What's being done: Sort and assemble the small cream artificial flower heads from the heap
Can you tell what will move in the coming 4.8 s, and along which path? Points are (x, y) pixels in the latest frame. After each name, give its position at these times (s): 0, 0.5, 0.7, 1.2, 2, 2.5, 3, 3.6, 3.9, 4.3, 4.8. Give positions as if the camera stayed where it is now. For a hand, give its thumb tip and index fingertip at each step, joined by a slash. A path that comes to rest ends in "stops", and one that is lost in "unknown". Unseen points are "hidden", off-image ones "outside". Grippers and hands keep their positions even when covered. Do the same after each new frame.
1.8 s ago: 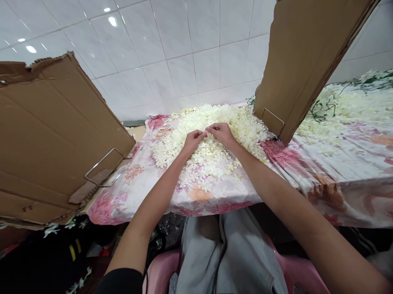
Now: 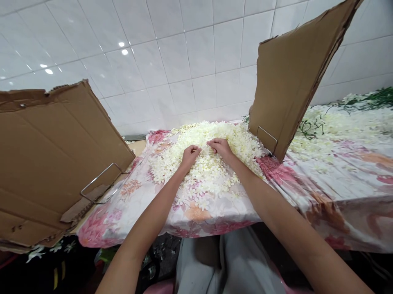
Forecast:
right hand: (204, 142)/(209, 146) (201, 146)/(206, 149) (201, 146)/(206, 149) (201, 146)/(206, 148) (202, 148)/(206, 150) (205, 148)/(205, 147) (202, 151)/(205, 149) (204, 150)/(206, 150) (203, 150)/(206, 151) (202, 150)/(206, 150) (199, 151)/(204, 152)

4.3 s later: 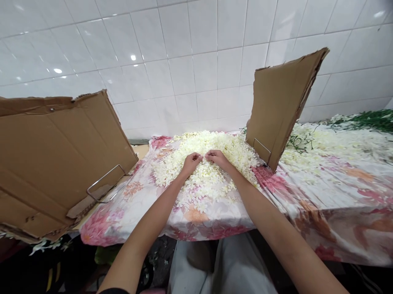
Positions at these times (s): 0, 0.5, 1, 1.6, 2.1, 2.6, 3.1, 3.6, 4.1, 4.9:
small cream flower head: (203, 157) (203, 158) (203, 156) (192, 149) hidden hidden hidden hidden hidden hidden
left hand: (205, 156)/(201, 158) (206, 156)/(201, 160) (205, 152)/(202, 161) (194, 144)/(191, 154) (211, 176)/(208, 153) (207, 167)/(206, 159) (206, 156)/(202, 163) (208, 156)/(200, 162) (205, 157)/(202, 162) (208, 166)/(206, 159)
right hand: (203, 157)/(206, 158) (201, 158)/(205, 159) (201, 154)/(208, 160) (202, 158)/(209, 161) (207, 168)/(212, 150) (210, 157)/(213, 155) (215, 155)/(217, 155) (211, 144)/(216, 139) (194, 159)/(196, 154) (195, 163)/(200, 162)

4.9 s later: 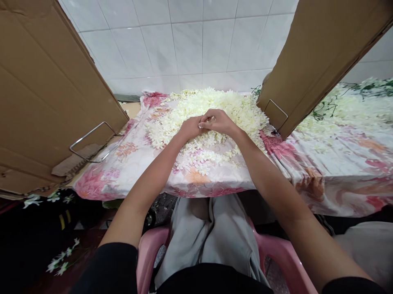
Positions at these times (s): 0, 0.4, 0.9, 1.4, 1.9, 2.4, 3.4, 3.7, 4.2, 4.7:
small cream flower head: (202, 124) (202, 120) (218, 110) (215, 112) (210, 109) (209, 108) (213, 107) stops
left hand: (210, 129)/(208, 121) (211, 129)/(205, 122) (213, 128)/(205, 121) (213, 126)/(207, 115) (211, 119)/(207, 109) (209, 112)/(208, 112) (213, 109)/(211, 110) stops
right hand: (197, 124)/(202, 123) (201, 120)/(204, 123) (206, 107)/(212, 113) (206, 111)/(205, 109) (205, 111)/(207, 109) (207, 107)/(210, 110) (214, 106)/(214, 106) stops

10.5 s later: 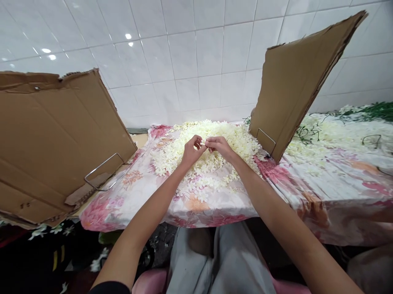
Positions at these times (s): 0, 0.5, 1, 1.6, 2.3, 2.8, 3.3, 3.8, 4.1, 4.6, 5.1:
right hand: (202, 144)/(206, 145) (200, 144)/(204, 144) (201, 143)/(208, 138) (201, 142)/(202, 142) (206, 144)/(206, 144) (207, 146)/(208, 146) (213, 144)/(211, 145) (209, 148)/(207, 150) (208, 149)/(206, 149) (207, 146)/(206, 145) (208, 148)/(205, 144)

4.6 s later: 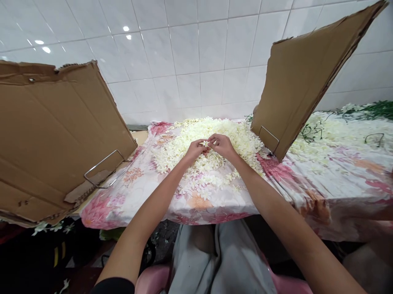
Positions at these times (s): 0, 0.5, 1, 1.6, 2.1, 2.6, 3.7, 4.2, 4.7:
left hand: (208, 149)/(209, 141) (211, 145)/(209, 143) (210, 142)/(208, 142) (214, 142)/(207, 141) (213, 141)/(203, 142) (213, 142)/(206, 141) (211, 140)/(208, 144) (212, 140)/(208, 147) (205, 139)/(203, 146)

